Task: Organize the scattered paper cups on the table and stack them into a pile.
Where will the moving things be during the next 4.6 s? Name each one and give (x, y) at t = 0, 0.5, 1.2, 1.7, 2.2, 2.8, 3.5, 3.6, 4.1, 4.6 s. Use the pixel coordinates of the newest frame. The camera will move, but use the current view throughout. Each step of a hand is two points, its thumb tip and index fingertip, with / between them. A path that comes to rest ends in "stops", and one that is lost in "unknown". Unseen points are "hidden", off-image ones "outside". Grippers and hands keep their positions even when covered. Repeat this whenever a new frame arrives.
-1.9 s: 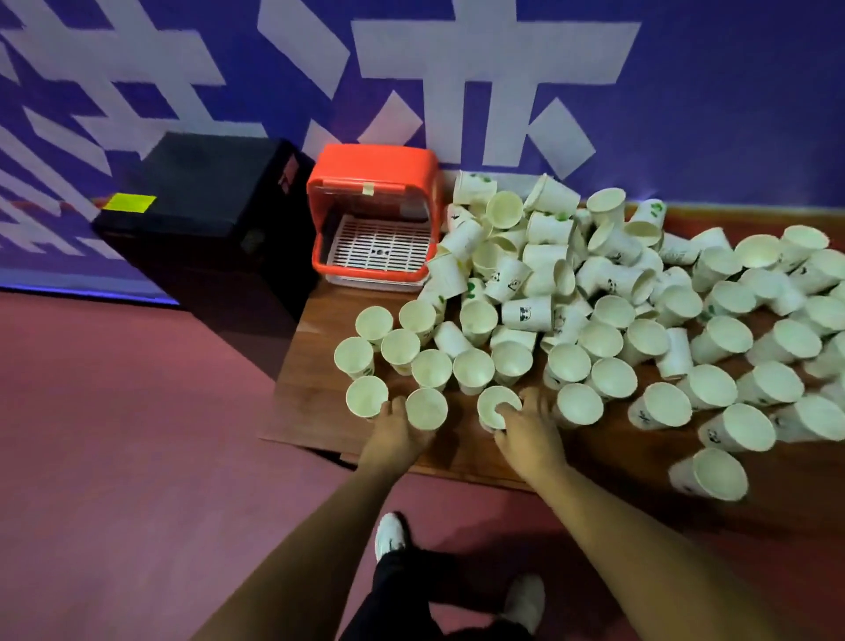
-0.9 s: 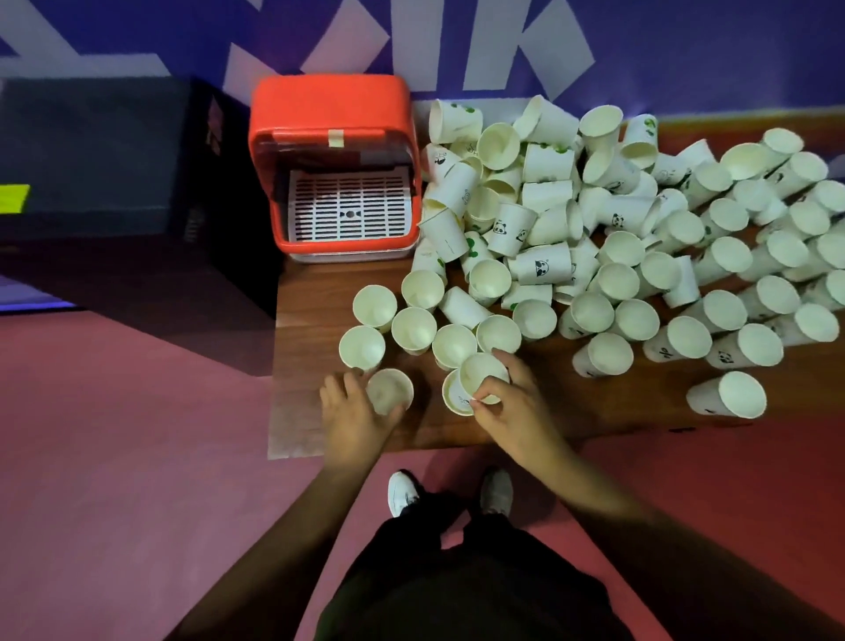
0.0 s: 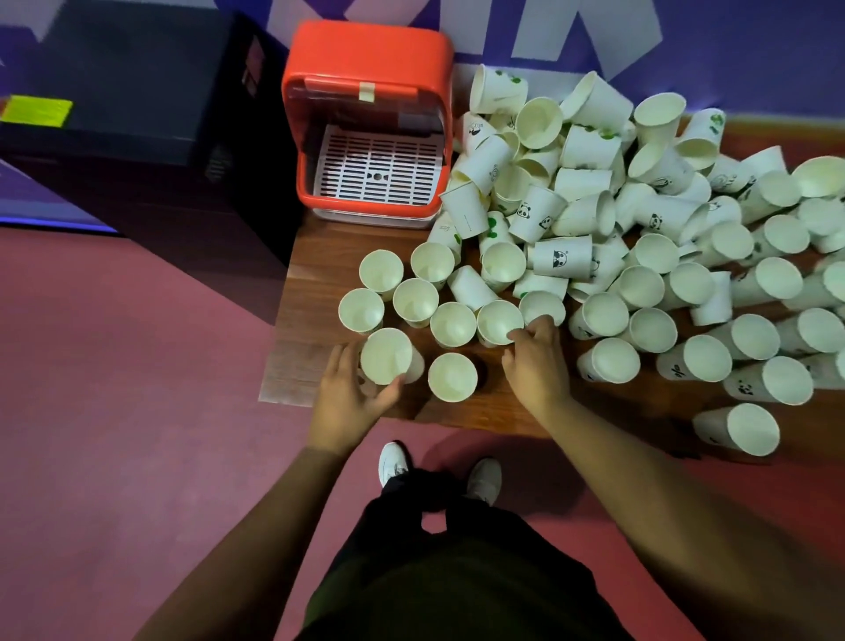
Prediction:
white paper cup: (391, 357) (449, 373) hidden hidden hidden hidden hidden hidden hidden hidden
white paper cup: (499, 322) (519, 336) (461, 365) (448, 379) (448, 379) hidden hidden hidden hidden hidden
white paper cup: (360, 312) (360, 312) (360, 312) (365, 312) (412, 346) (449, 378) hidden hidden hidden hidden
white paper cup: (541, 311) (541, 311) (541, 311) (541, 311) (541, 321) (537, 344) (444, 377) stops
white paper cup with green print: (540, 284) (540, 284) (540, 284) (540, 284) (540, 284) (540, 284) (540, 284) (540, 284) (491, 359) (505, 364)
left hand: (401, 378)/(371, 345) (460, 396)/(431, 355) (376, 341)/(335, 312) (381, 331)/(353, 298) (429, 371)/(402, 327) (461, 407)/(447, 354) (396, 359)/(381, 342) (402, 343)/(384, 327) (402, 336)/(403, 317) (393, 329)/(396, 323)
right hand: (513, 356)/(517, 344) (520, 359)/(526, 358) (446, 394)/(474, 336) (496, 352)/(531, 331) (528, 331)/(565, 309) (532, 360)/(554, 323) (440, 406)/(455, 351) (435, 411)/(455, 354) (485, 382)/(518, 361) (498, 390)/(529, 367)

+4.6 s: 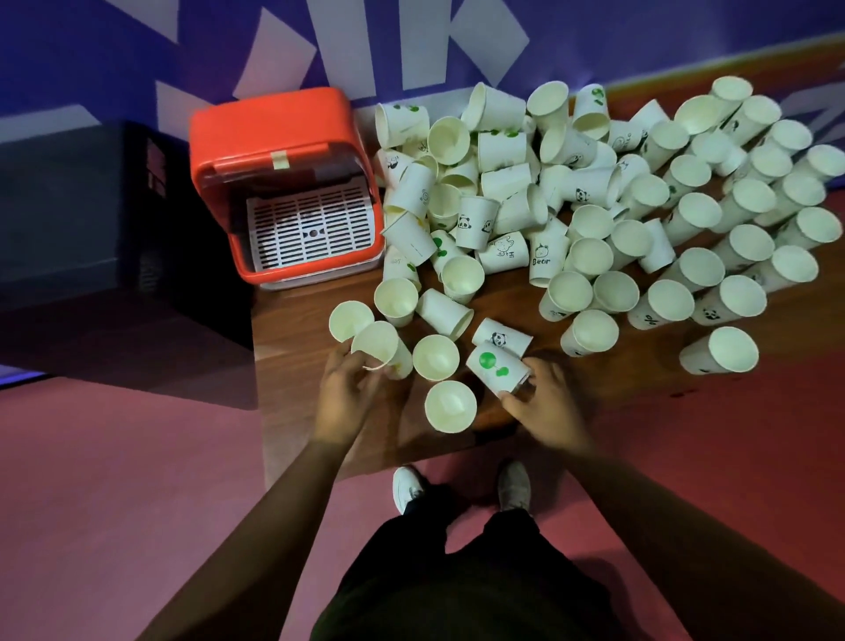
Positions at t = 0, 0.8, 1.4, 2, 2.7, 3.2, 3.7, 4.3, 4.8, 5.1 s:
white paper cup with green print: (498, 369) (466, 419) hidden hidden hidden hidden hidden hidden hidden hidden
white paper cup: (382, 349) (379, 379) (444, 396) (453, 393) hidden hidden hidden hidden hidden hidden
white paper cup with panda print: (503, 337) (503, 337) (499, 344) (511, 328) (470, 386) (465, 388) hidden hidden hidden hidden
white paper cup: (436, 358) (436, 358) (436, 358) (436, 358) (432, 356) (423, 345) (461, 388) (466, 386) hidden hidden
white paper cup: (445, 313) (445, 313) (445, 313) (445, 313) (445, 313) (445, 313) (444, 310) (468, 322) (470, 375) (465, 379)
left hand: (382, 375)/(383, 369) (401, 396)/(357, 359) (465, 422)/(432, 373) (480, 422)/(432, 364) (413, 353)/(406, 363) (393, 346)/(387, 365) (438, 383)/(433, 400) (408, 355)/(400, 367) (384, 345)/(335, 304) (380, 339)/(350, 306)
right hand: (502, 398)/(522, 365) (440, 442)/(438, 373) (495, 370)/(514, 334) (508, 343)/(526, 313) (461, 422)/(458, 351) (454, 321)/(485, 307) (443, 329)/(465, 319) (481, 324)/(485, 279) (467, 404)/(460, 340) (454, 406)/(462, 344)

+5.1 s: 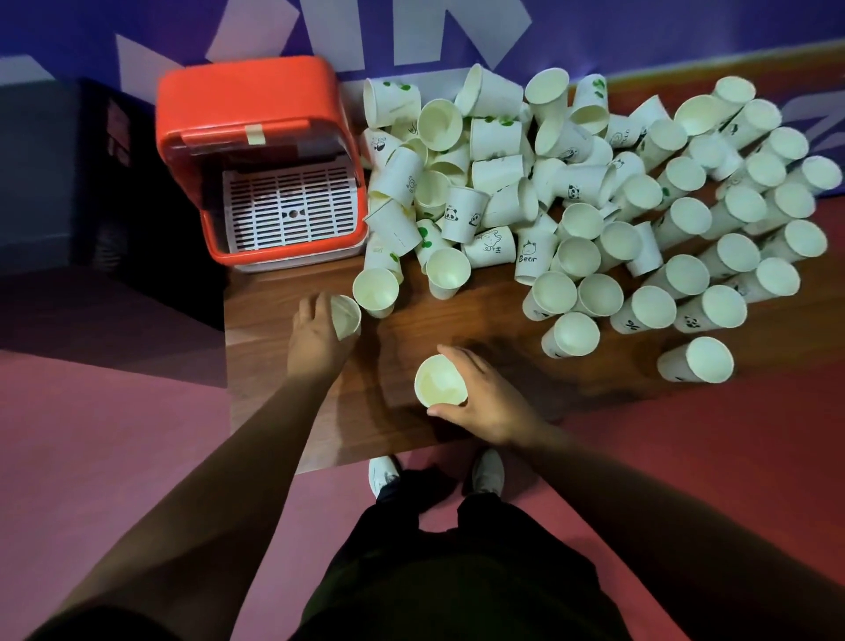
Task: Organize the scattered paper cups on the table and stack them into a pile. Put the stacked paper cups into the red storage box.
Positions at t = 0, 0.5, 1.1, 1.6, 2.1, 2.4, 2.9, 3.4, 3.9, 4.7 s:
white paper cup with panda print: (441, 383) (441, 383) (437, 383) (386, 375) (296, 358) (284, 337) (329, 319) (339, 343) (336, 331) (255, 252)
white paper cup: (342, 317) (394, 360) (426, 349) hidden hidden hidden hidden hidden hidden hidden
white paper cup: (376, 292) (376, 292) (376, 292) (376, 292) (376, 300) (369, 264) (353, 273) (349, 295) hidden hidden
white paper cup with bear drawing: (448, 272) (448, 272) (448, 272) (448, 272) (448, 272) (448, 272) (448, 272) (439, 284) (376, 243) (256, 204)
left hand: (358, 332)/(328, 297) (416, 376)/(379, 326) (446, 357)/(403, 316) (395, 355)/(355, 328) (308, 347)/(276, 312) (303, 338)/(285, 289) (347, 331)/(335, 273) (353, 348)/(330, 300) (351, 345)/(332, 289) (260, 262)/(247, 229)
right hand: (428, 408)/(441, 344) (462, 419)/(466, 353) (439, 392)/(438, 352) (419, 335)/(415, 320) (401, 310)/(395, 308) (396, 273)/(400, 284) (386, 283)/(384, 278) (445, 298)/(448, 296) (399, 242)/(412, 256) (268, 236)/(269, 219)

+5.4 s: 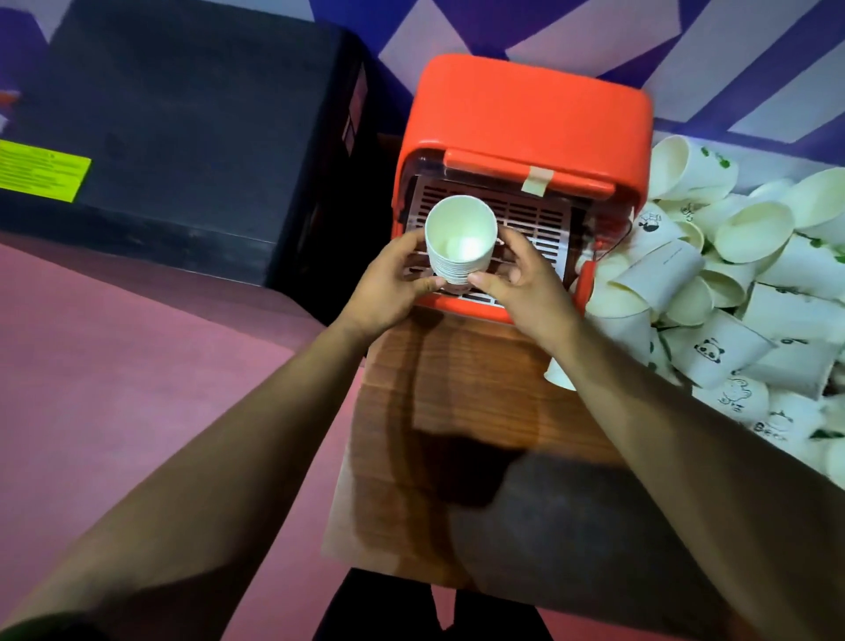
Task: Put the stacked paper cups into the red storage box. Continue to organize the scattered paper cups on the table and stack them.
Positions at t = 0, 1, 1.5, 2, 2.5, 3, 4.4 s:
white paper cup with panda print: (458, 258) (442, 197) stops
white paper cup: (573, 357) (573, 357) (573, 357) (580, 361) (563, 423) (590, 441) (579, 454)
white paper cup with green print: (654, 361) (654, 361) (654, 361) (647, 359) (639, 382) (687, 425) (580, 451)
white paper cup with yellow star: (617, 329) (617, 329) (617, 329) (617, 329) (617, 329) (617, 329) (609, 411)
white paper cup with panda print: (720, 349) (720, 349) (720, 349) (720, 349) (720, 349) (720, 349) (606, 435)
left hand: (446, 284)/(442, 239) (433, 251)/(433, 231) (553, 360)/(550, 356) (599, 371)/(558, 360) (598, 456)/(540, 407) (635, 484)/(590, 398) (612, 439)/(596, 392)
right hand: (470, 279)/(483, 230) (478, 242)/(486, 230) (685, 423)/(695, 405) (657, 386)/(675, 371) (654, 407)/(674, 394) (714, 447)/(743, 408) (635, 473)/(628, 415)

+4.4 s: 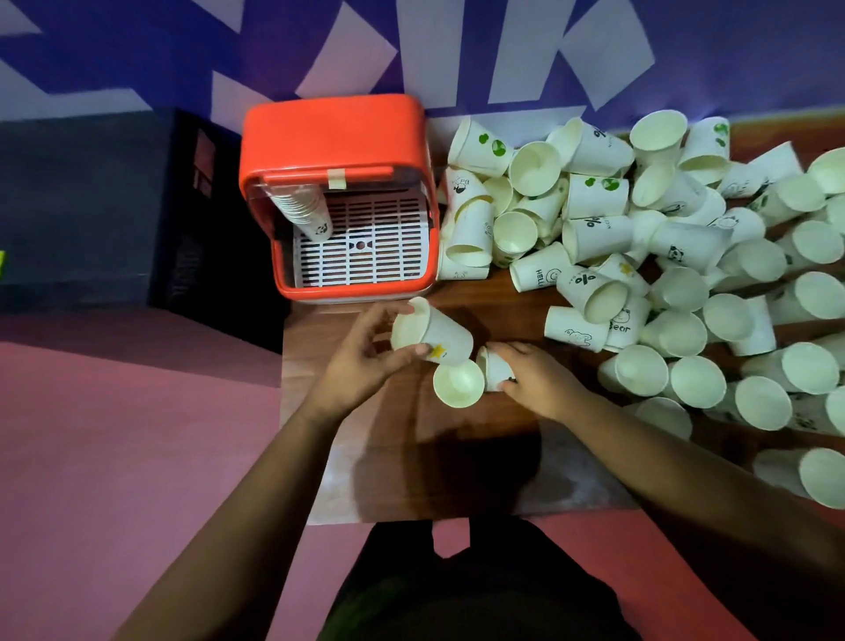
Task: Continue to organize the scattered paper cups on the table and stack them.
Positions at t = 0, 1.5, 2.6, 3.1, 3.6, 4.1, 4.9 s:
white paper cup with panda print: (496, 367) (458, 380) hidden hidden hidden hidden hidden
white paper cup with dark print: (635, 371) (635, 371) (631, 370) (545, 375) (456, 383) hidden hidden
white paper cup with blue print: (661, 419) (661, 419) (656, 424) (628, 387) (540, 364) (471, 373) (458, 396)
left hand: (427, 350)/(414, 321) (442, 402)/(447, 359) (614, 394)/(610, 377) (549, 381)/(549, 381) (464, 423)/(457, 355) (443, 388)/(448, 340) (459, 373)/(460, 346)
right hand: (501, 385)/(489, 342) (453, 412)/(482, 364) (666, 458)/(667, 457) (633, 411)/(643, 372) (541, 385)/(571, 328) (470, 399)/(490, 342) (537, 384)/(551, 355)

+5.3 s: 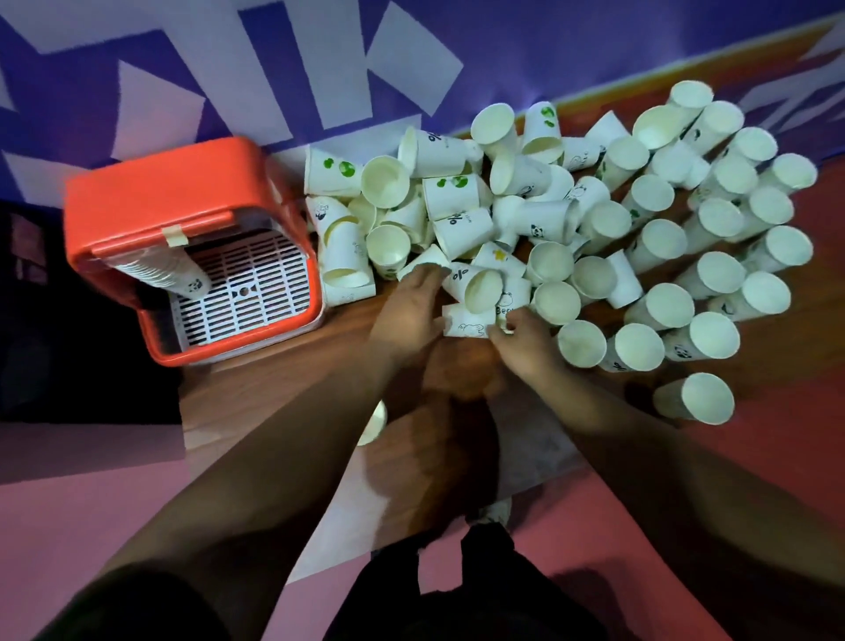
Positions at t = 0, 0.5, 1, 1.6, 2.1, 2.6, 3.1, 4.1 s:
white paper cup: (371, 422) (371, 422) (371, 422) (371, 422) (371, 422) (355, 427) (349, 440) (349, 440)
white paper cup with percent print: (473, 287) (478, 298) (424, 282) (347, 403) (348, 421) hidden hidden hidden
white paper cup with bear drawing: (469, 321) (468, 340) (475, 322) (431, 354) (374, 398) (346, 422) (347, 436) hidden
white paper cup with dark print: (632, 349) (632, 349) (632, 349) (632, 349) (632, 349) (632, 349) (632, 349) (577, 347)
left hand: (442, 325)/(441, 276) (465, 319)/(466, 279) (432, 292)/(413, 256) (358, 433)/(340, 378) (363, 458)/(335, 383) (346, 446)/(341, 393) (358, 402)/(355, 372) (530, 293)/(511, 304)
right hand: (488, 327)/(503, 329) (485, 330)/(493, 337) (481, 325)/(488, 320) (426, 345)/(444, 312) (372, 414)/(394, 345) (348, 455)/(349, 381) (450, 407)/(457, 368) (587, 366)/(585, 365)

